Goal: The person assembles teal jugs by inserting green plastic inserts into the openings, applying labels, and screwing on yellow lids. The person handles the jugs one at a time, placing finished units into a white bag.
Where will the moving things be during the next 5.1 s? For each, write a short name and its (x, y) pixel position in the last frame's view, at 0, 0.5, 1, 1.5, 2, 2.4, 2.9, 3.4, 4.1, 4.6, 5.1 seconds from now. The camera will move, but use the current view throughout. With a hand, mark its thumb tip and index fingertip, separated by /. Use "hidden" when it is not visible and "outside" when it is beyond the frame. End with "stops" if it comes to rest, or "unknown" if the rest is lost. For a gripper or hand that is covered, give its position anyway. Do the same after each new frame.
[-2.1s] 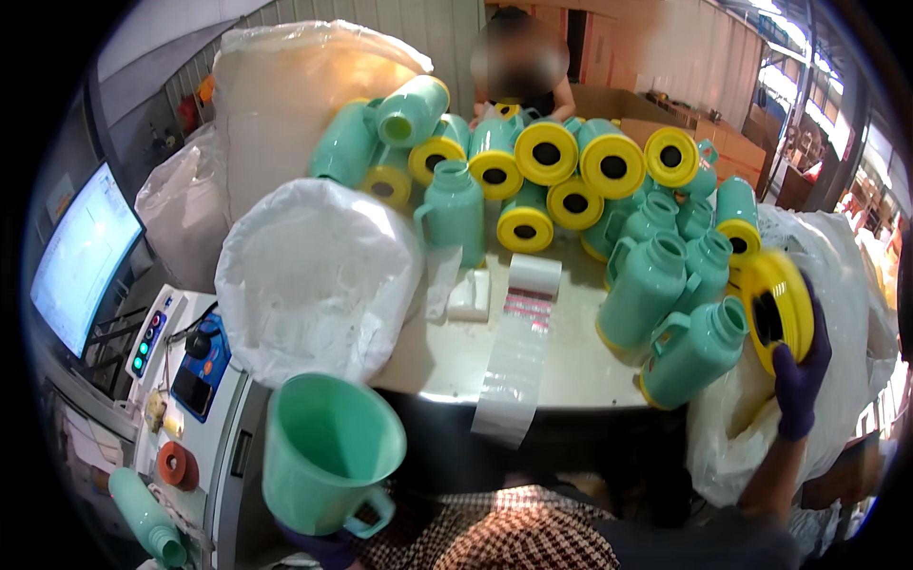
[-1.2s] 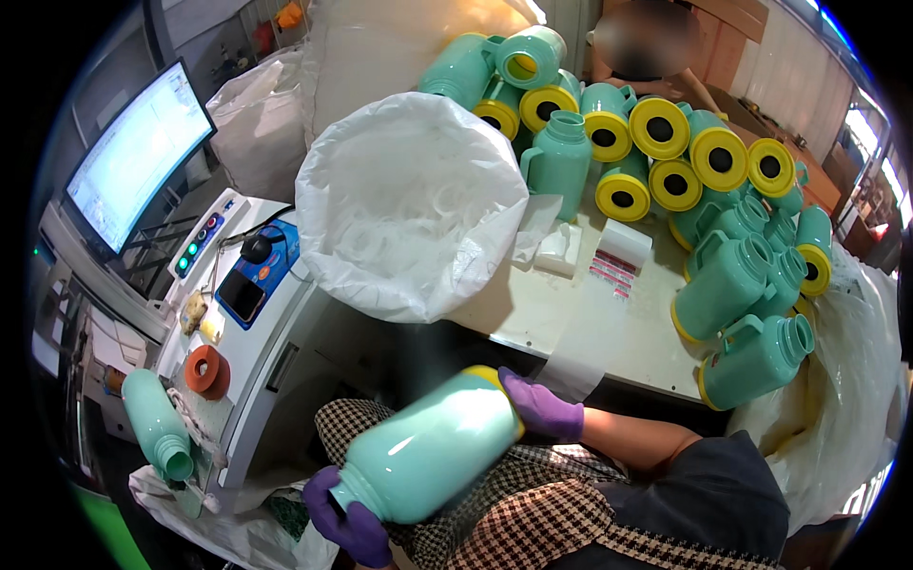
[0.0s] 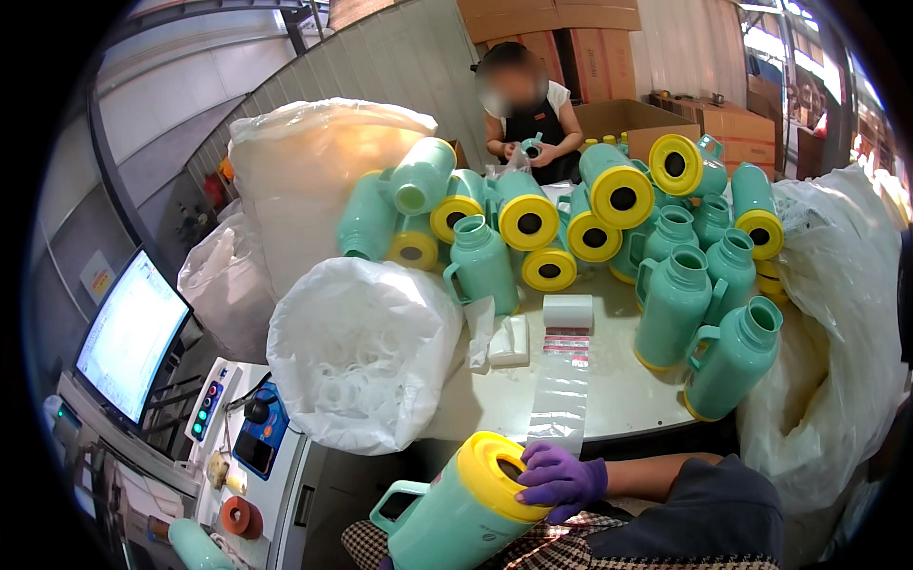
teal jug 1: (449, 522) (453, 512) (457, 513) (518, 131) (519, 163) (496, 182) (397, 274) stops
yellow lid 1: (505, 475) (549, 470) (524, 457) (532, 193) (525, 197) (532, 206) (543, 221) stops
left hand: (398, 565)/(410, 547) (376, 565)/(370, 547) outside/(376, 557) (410, 558)/(391, 540) outside outside outside outside outside outside outside
right hand: (544, 521)/(512, 490) (543, 439)/(521, 451) (515, 446)/(497, 434) (564, 181)/(539, 179) (577, 195)/(569, 189) (525, 391)/(511, 386) (489, 478)/(467, 476) (452, 558)/(425, 558) outside outside/(502, 553) outside

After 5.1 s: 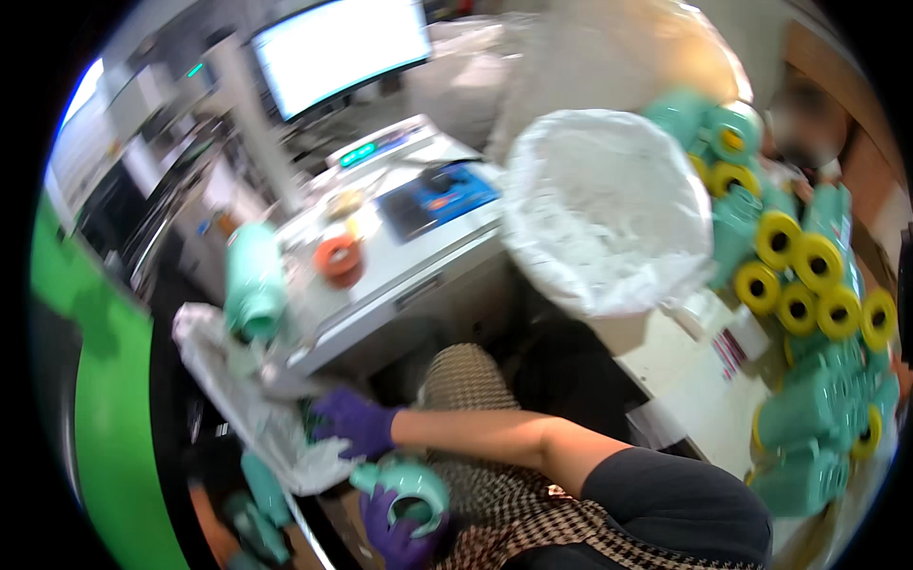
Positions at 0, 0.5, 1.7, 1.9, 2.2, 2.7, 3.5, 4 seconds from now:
teal jug 3: (405, 494) (397, 473) (413, 462) (407, 465) (409, 464) (404, 464) (369, 442) (412, 432)
left hand: (443, 522)/(426, 515) (443, 492)/(429, 479) (441, 475)/(394, 448) (447, 472)/(408, 445) (454, 476)/(413, 442) (447, 466)/(429, 438) (446, 481)/(425, 456) (442, 502)/(481, 493)
right hand: (340, 460)/(314, 435) (612, 208)/(611, 202) (435, 497)/(416, 484) (437, 493)/(422, 481) (449, 500)/(426, 481) (450, 494)/(433, 475) (505, 474)/(494, 465) (713, 372)/(722, 369)

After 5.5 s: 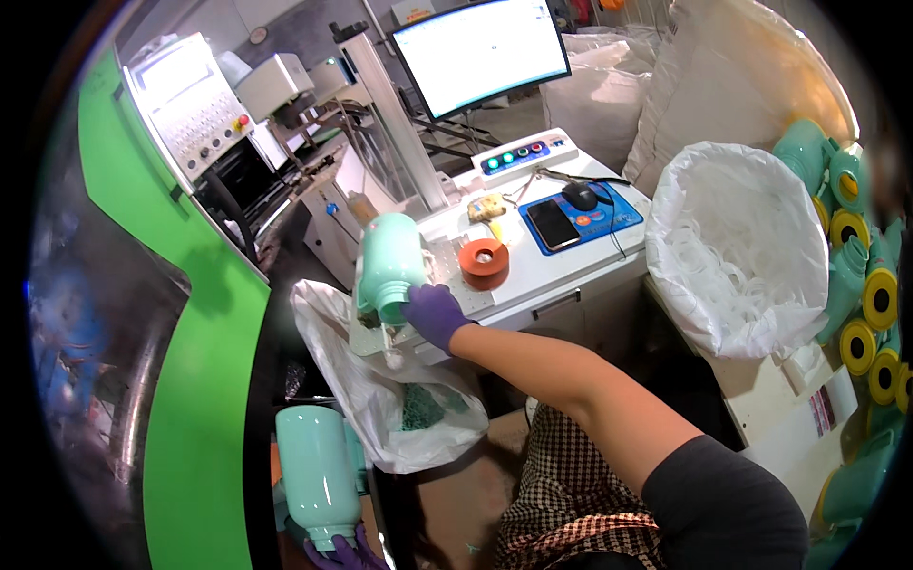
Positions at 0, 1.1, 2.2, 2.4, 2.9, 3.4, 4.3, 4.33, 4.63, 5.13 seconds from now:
teal jug 2: (391, 265) (625, 478) (611, 453) (604, 454) (630, 468) (646, 417) (610, 402) (617, 410) (625, 409) (629, 423)
teal jug 3: (318, 473) (376, 283) hidden hidden hidden hidden (356, 296) stops
yellow lid 2: hidden hidden hidden hidden hidden hidden (820, 455) (816, 427) (761, 357) (715, 374)
left hand: (358, 536)/(321, 533) (429, 335)/(378, 315) (564, 423)/(558, 389) (541, 432)/(532, 394) (543, 439)/(533, 402) (578, 383)/(570, 363) (508, 410)/(524, 392) (510, 410)/(528, 394) (490, 426)/(511, 414) (525, 457)/(511, 427)
right hand: (411, 321)/(401, 311) (661, 499)/(665, 471) unknown

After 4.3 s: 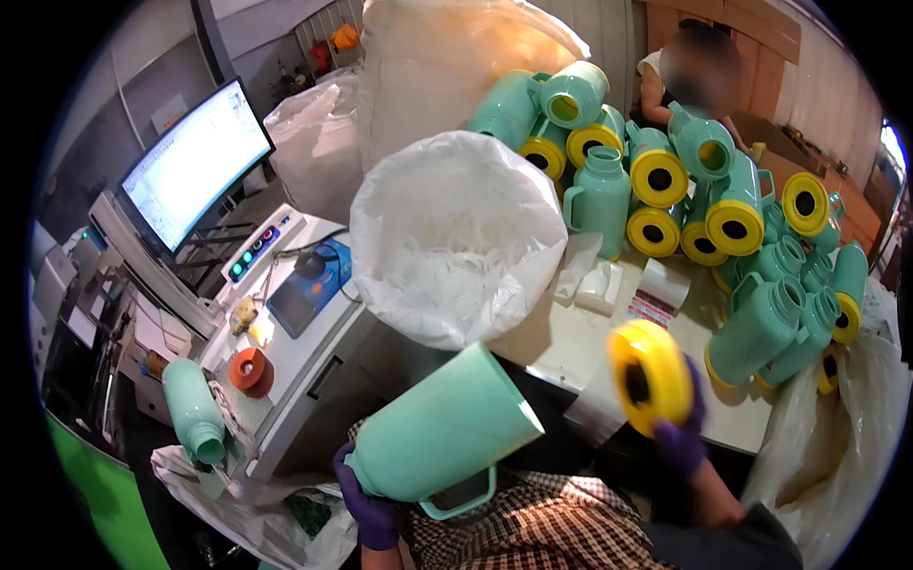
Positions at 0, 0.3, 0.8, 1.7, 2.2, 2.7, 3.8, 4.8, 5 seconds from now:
teal jug 2: (442, 427) (415, 438) (432, 448) (701, 118) hidden hidden (712, 138) stops
teal jug 4: hidden hidden hidden hidden outside outside (346, 507) (348, 533) (342, 552)
yellow lid 2: (649, 376) (468, 379) (492, 379) (689, 155) hidden hidden (709, 183) stops
left hand: (345, 467)/(355, 445) (339, 486)/(353, 468) (365, 507)/(347, 483) (404, 488)/(395, 468) outside outside (425, 520)/(381, 507) (431, 536)/(417, 529) (425, 519)/(404, 513)
right hand: (661, 423)/(681, 369) (514, 415)/(498, 356) (513, 389)/(497, 385) (697, 169)/(691, 158) (662, 230)/(649, 225) (584, 293)/(568, 269) (433, 533)/(392, 523) (459, 556)/(449, 532) (428, 520)/(422, 503)

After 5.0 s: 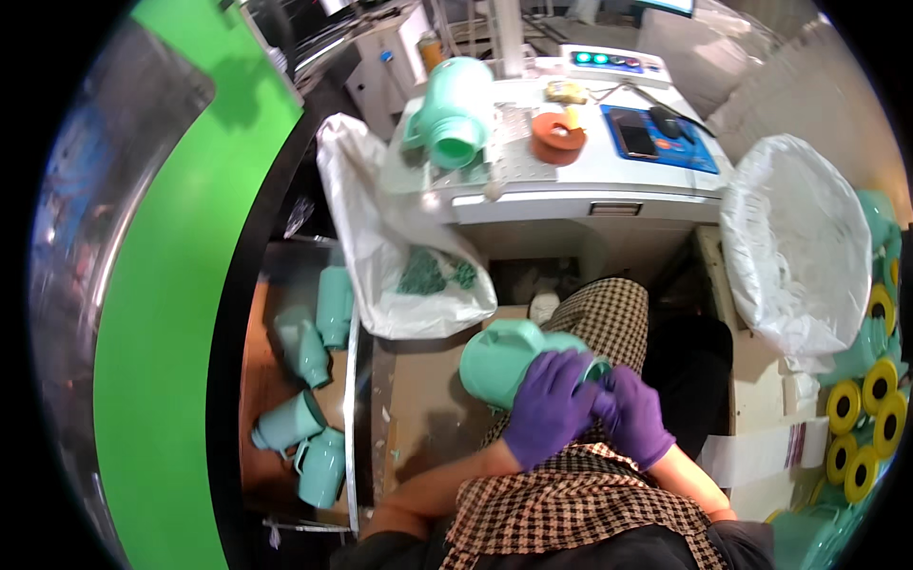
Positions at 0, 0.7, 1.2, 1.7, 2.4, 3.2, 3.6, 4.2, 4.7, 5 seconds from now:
teal jug 4: (521, 366) (491, 375) (499, 379) (607, 358) hidden hidden (623, 336) (588, 330) (613, 317) (594, 328)
white plastic ring 2: hidden hidden hidden hidden (681, 264) hidden hidden hidden (548, 396) (549, 410)
left hand: (586, 398)/(587, 378) (529, 394)/(522, 377) (506, 410)/(487, 404) (540, 380)/(536, 366) (532, 366)/(518, 333) (540, 370)/(522, 297) (556, 379)/(544, 314) (560, 375)/(557, 332) (523, 398)/(554, 387) (515, 396)/(543, 396)
right hand: (592, 402)/(602, 385) (828, 421)/(833, 401) (522, 334)/(519, 307) (761, 297)/(760, 292) (688, 290)/(692, 247) (539, 354)/(540, 346) (524, 352)/(525, 350) (552, 403)/(546, 382) (730, 415)/(745, 399) (790, 437)/(796, 433)

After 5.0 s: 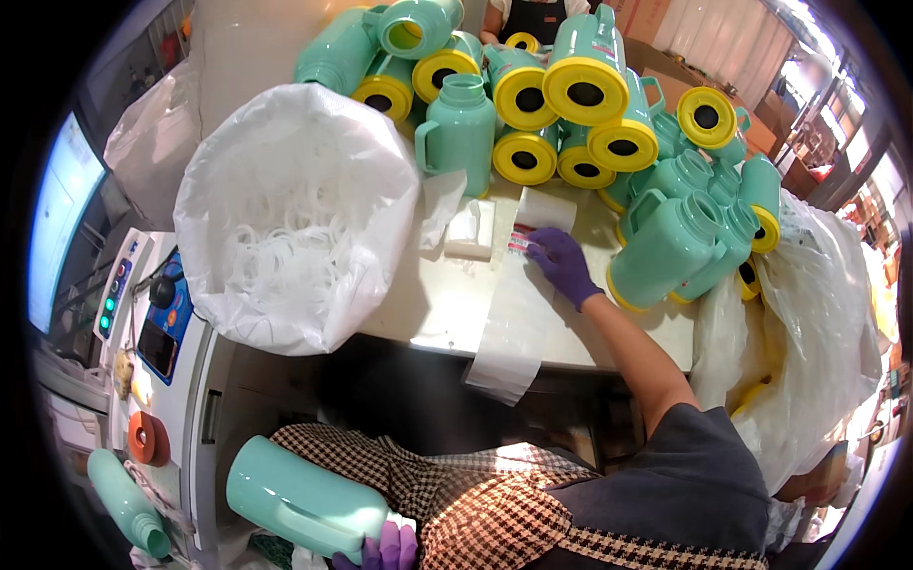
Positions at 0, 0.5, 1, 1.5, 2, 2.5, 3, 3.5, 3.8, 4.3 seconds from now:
teal jug 3: (127, 500) (127, 500) (127, 500) (127, 500) (127, 500) (127, 500) (127, 500) (127, 500) (120, 479) (279, 482)
teal jug 4: (310, 500) (308, 494) (341, 487) (348, 489) (259, 569) (299, 554) (305, 551) outside outside (139, 550)
roll of red labels: (539, 225) (539, 241) (540, 252) stops
white plastic ring 2: (401, 524) (402, 519) (382, 536) (355, 557) outside hidden hidden hidden hidden hidden
small red label: hidden hidden hidden (301, 478) (279, 524) (262, 561) (264, 562) hidden hidden hidden
left hand: (380, 552)/(385, 529) (384, 546)/(389, 521) (396, 543)/(429, 520) (390, 528)/(427, 505) (333, 566)/outside (363, 548)/(318, 553) (362, 542)/(332, 545) outside outside (202, 567)/outside
right hand: (529, 251)/(529, 240) (527, 306)/(525, 292) (520, 321)/(523, 315) (295, 471)/(308, 452) (340, 488)/(320, 484) (376, 552)/(362, 558) (390, 541)/(378, 547) (286, 566)/outside (168, 516)/(160, 512) (385, 479)/(372, 458)

